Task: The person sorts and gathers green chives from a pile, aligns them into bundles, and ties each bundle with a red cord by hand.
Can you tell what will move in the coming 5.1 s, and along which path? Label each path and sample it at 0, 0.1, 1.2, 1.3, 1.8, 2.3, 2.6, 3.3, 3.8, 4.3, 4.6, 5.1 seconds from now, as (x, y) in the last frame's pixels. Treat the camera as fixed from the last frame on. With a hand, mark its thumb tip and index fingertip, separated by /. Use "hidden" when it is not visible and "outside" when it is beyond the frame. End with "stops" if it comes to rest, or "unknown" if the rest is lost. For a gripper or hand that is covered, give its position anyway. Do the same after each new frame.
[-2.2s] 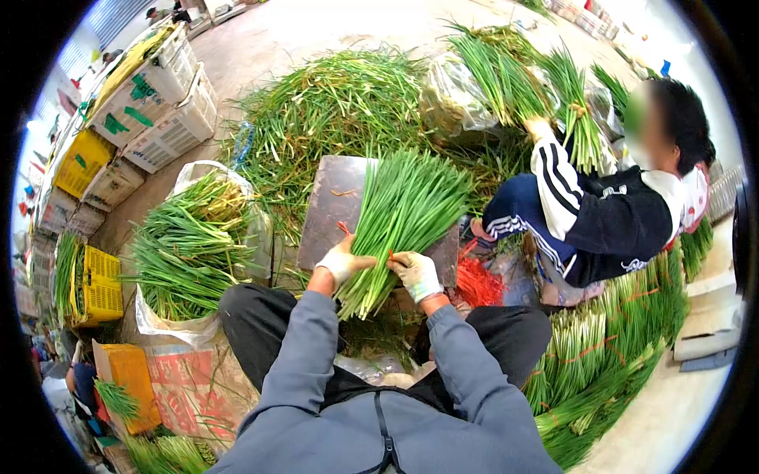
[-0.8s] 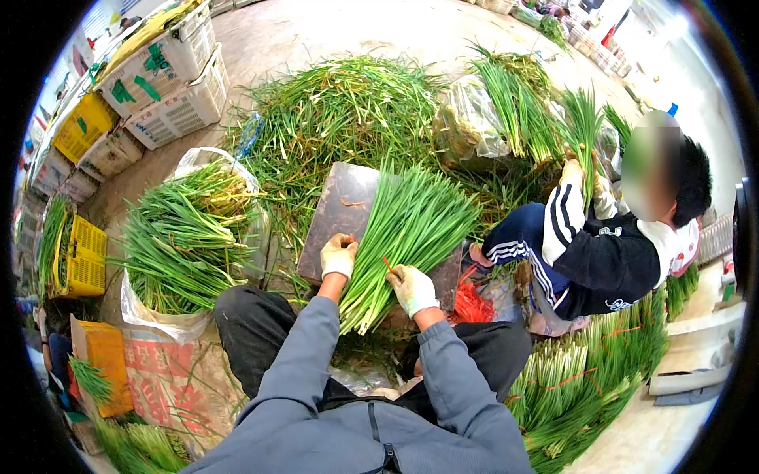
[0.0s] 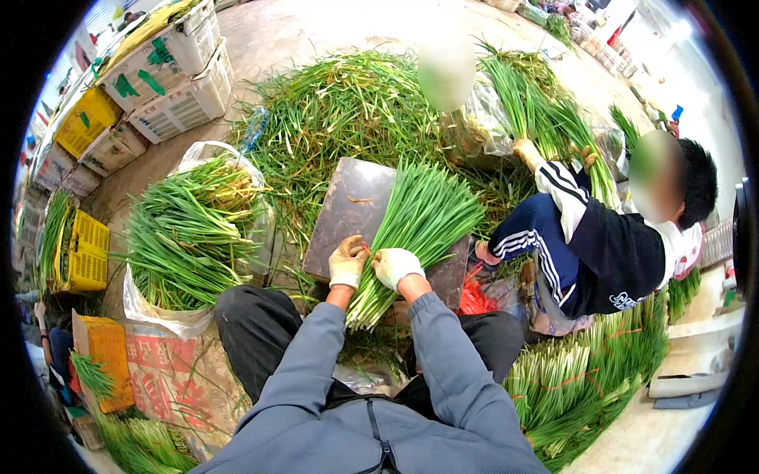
large bundle of trimmed green chives: (406, 235) (406, 235) (432, 250) (432, 252) (422, 239) (390, 244) (381, 240) (421, 247) (437, 248) (385, 224) (387, 219) (391, 221)
red cord: (370, 255) (370, 254) hidden hidden hidden (373, 262) (367, 267) hidden hidden (362, 235) (364, 238) (366, 246)
left hand: (368, 250)/(362, 239) (366, 252)/(356, 233) (396, 264)/(393, 240) (396, 264)/(389, 235) (382, 273)/(376, 264) (372, 281)/(381, 281) (383, 303)/(383, 280) (373, 265)/(372, 225) (372, 265)/(383, 237) (368, 269)/(351, 243) (368, 261)/(355, 248) (370, 284)/(363, 256)
right hand: (372, 264)/(377, 263) (372, 263)/(377, 262) (385, 272)/(388, 267) (384, 270)/(386, 267) (380, 273)/(372, 266) (393, 268)/(393, 267) (383, 281)/(388, 269) (400, 238)/(403, 222) (400, 250)/(403, 235) (383, 277)/(391, 275) (381, 281)/(382, 273) (392, 263)/(399, 254)

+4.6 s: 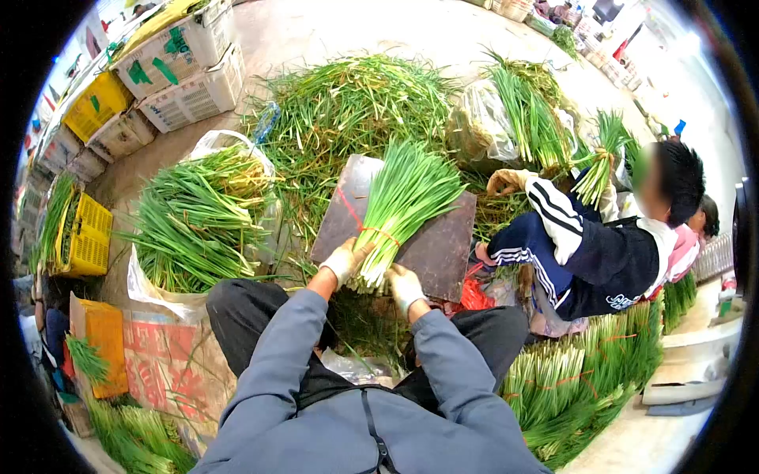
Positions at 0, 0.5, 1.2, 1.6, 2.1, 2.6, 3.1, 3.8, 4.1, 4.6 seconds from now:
large bundle of trimmed green chives: (395, 213) (399, 214) (406, 240) (417, 240) (405, 248) (406, 252) (403, 256) (406, 250) (399, 230) (372, 229)
red cord: (372, 230) (374, 237) (374, 258) (387, 255) (371, 261) hidden hidden hidden (368, 247) (361, 260)
left hand: (375, 252)/(363, 240) (376, 274)/(371, 247) (357, 276)/(365, 263) (356, 287)/(363, 262) (367, 295)/(370, 270) (367, 297)/(369, 274) (383, 270)/(371, 246) (380, 275)/(371, 252) (373, 278)/(357, 253) (374, 278)/(363, 253)
right hand: (387, 272)/(388, 265) (398, 254)/(405, 246) (396, 245)/(395, 241) (380, 263)/(386, 262) (373, 265)/(383, 258) (382, 255)/(395, 250) (396, 239)/(385, 257) (384, 256)/(393, 271) (389, 257)/(395, 266) (395, 281)/(400, 275)

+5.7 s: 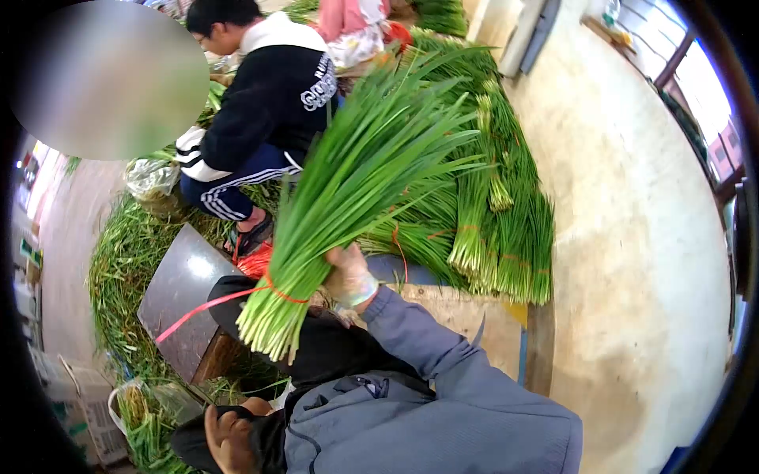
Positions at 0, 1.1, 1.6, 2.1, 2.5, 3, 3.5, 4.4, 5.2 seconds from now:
large bundle of trimmed green chives: (338, 201) (505, 259) hidden hidden hidden hidden hidden hidden hidden
handful of untrimmed green chives: hidden hidden hidden outside outside outside outside outside (169, 471)
left hand: (234, 436)/(221, 413) (251, 420)/(232, 391) outside/(174, 473) outside (188, 465)/(186, 462) (187, 470)/(185, 467) (162, 451)/(177, 453) outside (171, 471)/(167, 465)
right hand: (336, 251)/(310, 221) (519, 220)/(539, 210) (165, 332)/(151, 319) (194, 453)/(165, 433) (193, 442)/(166, 428) (185, 454)/(171, 442) (173, 446)/(161, 440) (178, 435)/(174, 425) (159, 364)/(160, 370)

